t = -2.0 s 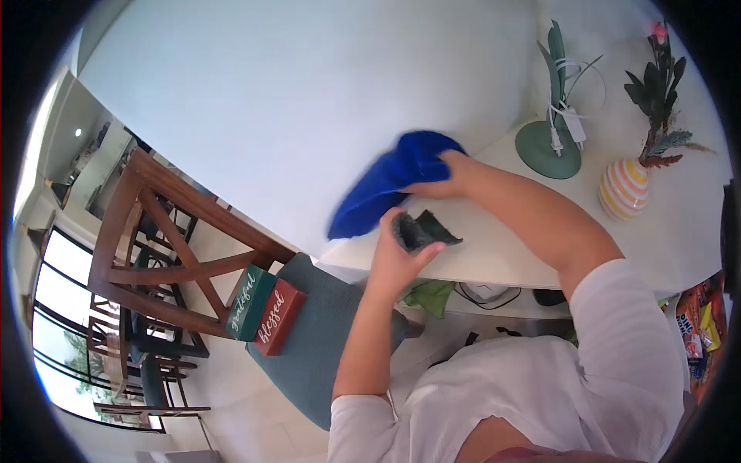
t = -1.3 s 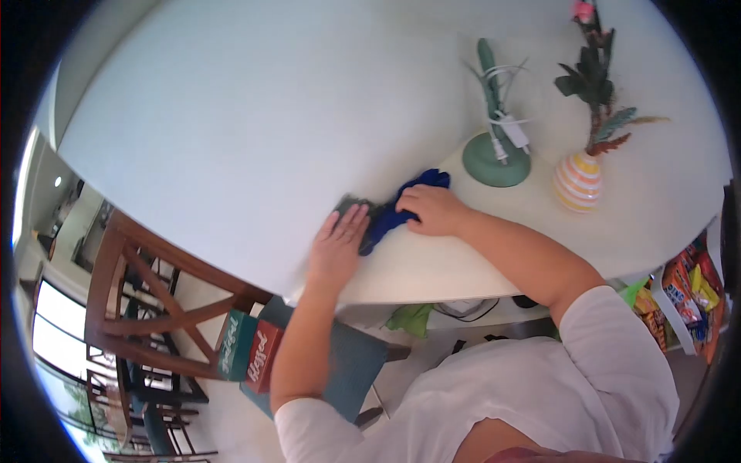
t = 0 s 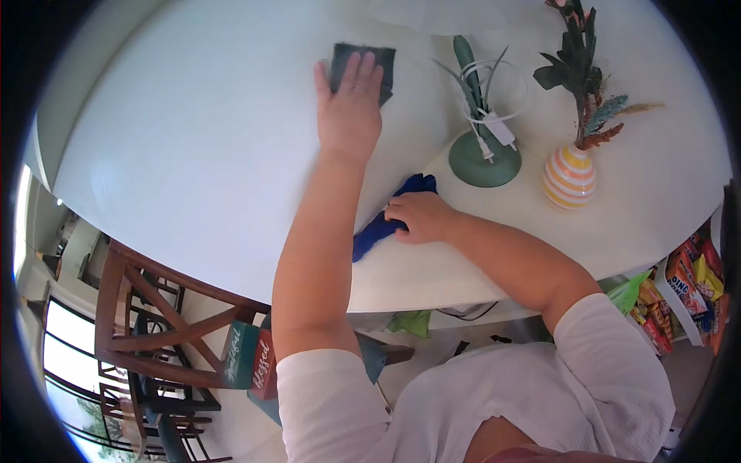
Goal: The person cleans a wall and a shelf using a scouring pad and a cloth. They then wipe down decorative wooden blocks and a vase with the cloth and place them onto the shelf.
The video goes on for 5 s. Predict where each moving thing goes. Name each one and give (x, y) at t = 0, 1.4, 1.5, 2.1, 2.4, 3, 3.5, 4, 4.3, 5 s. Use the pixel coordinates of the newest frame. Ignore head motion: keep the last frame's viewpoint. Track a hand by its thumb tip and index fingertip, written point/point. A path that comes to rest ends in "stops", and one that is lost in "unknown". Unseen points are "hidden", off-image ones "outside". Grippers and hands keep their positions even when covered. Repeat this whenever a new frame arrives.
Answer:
blue cloth: (384, 220) (378, 226) (379, 227) (379, 228) (386, 261) (385, 259) (384, 257) (389, 251) (385, 206) (361, 96)
dark green scouring pad: (362, 69) (292, 221) (261, 222) (310, 245) (333, 235) (315, 168) (366, 205) (355, 217) (320, 255) (361, 265)
left hand: (370, 105)/(379, 73) (290, 246)/(302, 214) (275, 243)/(274, 209) (306, 265)/(316, 239) (329, 256)/(340, 230) (320, 200)/(331, 175) (359, 230)/(374, 206) (351, 239)/(365, 215) (327, 285)/(319, 256) (368, 288)/(359, 271)
right hand: (401, 234)/(393, 219) (400, 227)/(392, 218) (401, 228)/(393, 219) (401, 228)/(393, 218) (414, 270)/(407, 263) (411, 266)/(403, 257) (408, 261)/(401, 253) (411, 252)/(401, 241) (388, 186)/(378, 180) (322, 124)/(328, 97)

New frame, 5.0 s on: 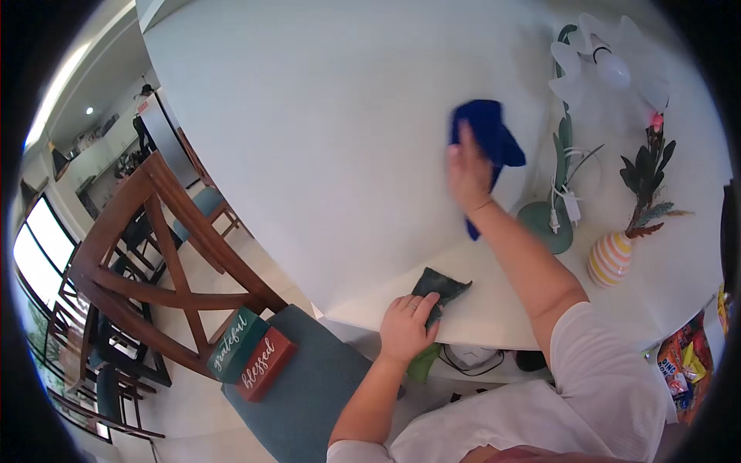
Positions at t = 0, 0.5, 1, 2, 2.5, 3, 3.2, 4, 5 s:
blue cloth: (489, 139) (463, 157) (473, 106) (265, 67) (368, 271) (454, 134) (451, 216) (359, 229) (441, 291)
dark green scouring pad: (438, 291) (436, 290) (436, 290) (431, 286) (417, 334) (406, 296) (406, 305) (406, 299) (411, 165)
left hand: (435, 315)/(436, 296) (434, 316)/(433, 293) (434, 314)/(435, 294) (430, 318)/(429, 292) (398, 349)/(396, 340) (383, 301)/(377, 292) (375, 311)/(371, 302) (380, 307)/(373, 299) (410, 195)/(426, 156)
right hand: (447, 148)/(456, 126) (448, 189)/(458, 153) (437, 127)/(442, 137) (230, 102)/(226, 57) (381, 296)/(360, 290) (468, 117)/(489, 91) (428, 229)/(431, 206) (357, 249)/(339, 220) (451, 309)/(433, 299)

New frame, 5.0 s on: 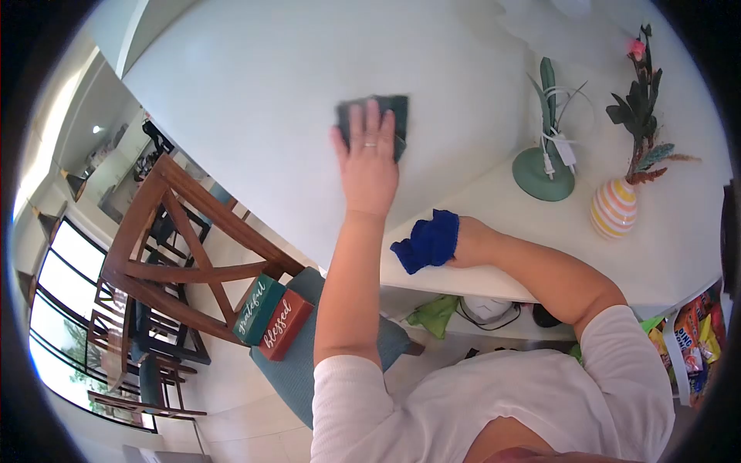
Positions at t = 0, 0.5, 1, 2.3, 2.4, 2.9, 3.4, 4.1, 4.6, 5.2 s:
blue cloth: (426, 241) (425, 243) (426, 244) (422, 242) (424, 243) (439, 236) (446, 234) (443, 251) (443, 237) (517, 112)
dark green scouring pad: (375, 124) (373, 141) (398, 196) (367, 237) (395, 216) (428, 196) (488, 162) (491, 158) (384, 232) (469, 248)
left hand: (380, 151)/(387, 114) (380, 166)/(387, 130) (389, 220)/(404, 194) (362, 258)/(374, 237) (389, 239)/(402, 220) (418, 221)/(436, 202) (478, 176)/(490, 164) (484, 173)/(496, 158) (381, 250)/(391, 234) (458, 274)/(469, 249)
right hand: (438, 259)/(418, 249) (444, 261)/(435, 248) (442, 261)/(433, 248) (437, 257)/(424, 243) (441, 256)/(425, 244) (453, 252)/(451, 241) (460, 254)/(462, 245) (460, 251)/(447, 240) (452, 226)/(447, 226) (495, 125)/(496, 119)

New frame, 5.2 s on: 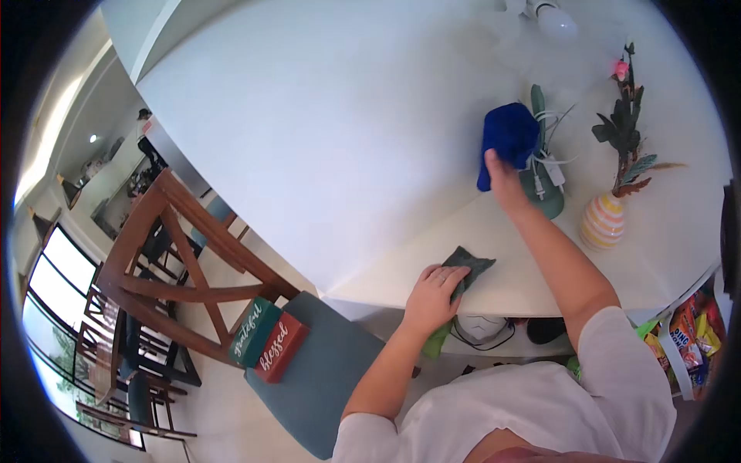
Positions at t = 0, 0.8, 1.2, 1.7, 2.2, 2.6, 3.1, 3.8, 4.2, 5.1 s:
blue cloth: (508, 137) (513, 111) (378, 94) (458, 102) (287, 130) (351, 191) (490, 160) (506, 99) (509, 141) (415, 231)
dark green scouring pad: (465, 267) (459, 264) (459, 263) (458, 265) (456, 268) (454, 267) (457, 263) (457, 263) (457, 262) (460, 283)
right hand: (489, 150)/(489, 145) (483, 92)/(488, 101) (335, 157)/(337, 120) (440, 107)/(459, 74) (271, 193)/(245, 159) (348, 229)/(333, 210) (487, 152)/(491, 150) (498, 95)/(499, 85) (503, 124)/(505, 120) (413, 202)/(409, 216)

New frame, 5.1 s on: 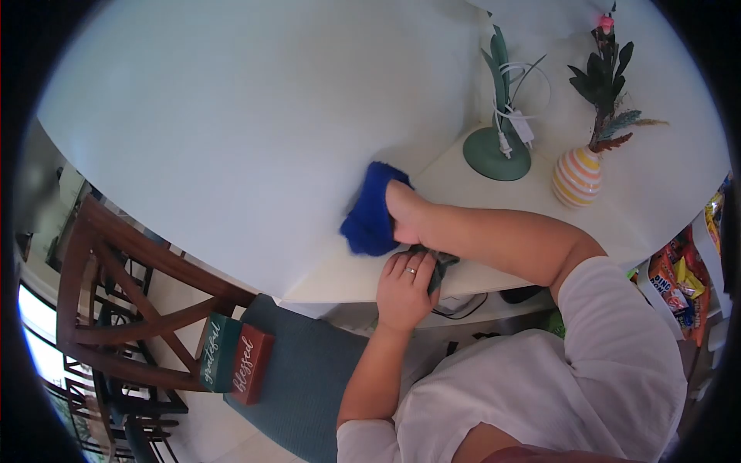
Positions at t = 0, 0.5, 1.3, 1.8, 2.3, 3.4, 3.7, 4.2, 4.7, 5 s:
blue cloth: (373, 211) (451, 98) (275, 267) (333, 183) (242, 195) (294, 113) (201, 260) (363, 98) (292, 37) (231, 193)
dark green scouring pad: (435, 264) (433, 247) (444, 278) (436, 247) (430, 254) (437, 246) (442, 273) (435, 244) (430, 240) (423, 250)
right hand: (365, 178)/(363, 194) (426, 121)/(422, 99) (293, 290)/(278, 281) (342, 204)/(303, 179) (246, 231)/(196, 226) (268, 122)/(242, 72) (206, 280)/(188, 278) (336, 78)/(335, 31) (255, 39)/outside (240, 233)/(217, 220)

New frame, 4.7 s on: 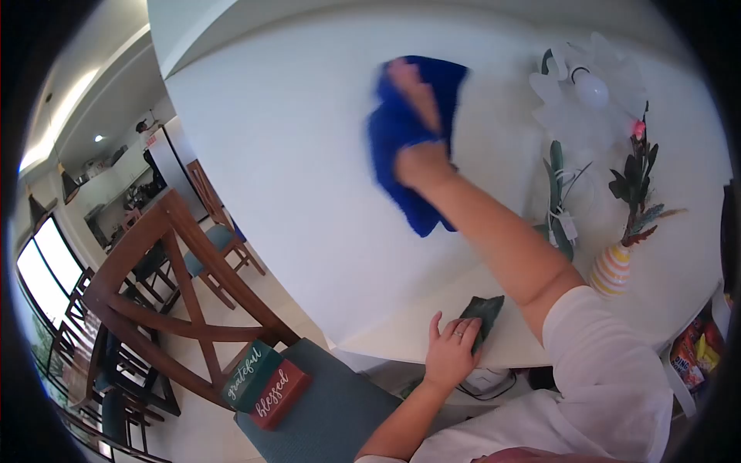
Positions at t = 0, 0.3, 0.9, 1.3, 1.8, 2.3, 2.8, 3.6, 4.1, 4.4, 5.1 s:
blue cloth: (411, 133) (330, 244) (479, 155) (481, 159) (478, 168) (384, 277) (471, 127) (402, 249) (397, 175) (474, 226) (451, 221)
right hand: (381, 125)/(386, 78) (331, 279)/(311, 262) (477, 124)/(480, 87) (477, 133)/(474, 96) (470, 140)/(479, 99) (374, 295)/(336, 273) (464, 113)/(478, 74) (390, 258)/(364, 218) (364, 180)/(353, 127) (452, 223)/(448, 185) (445, 202)/(448, 165)

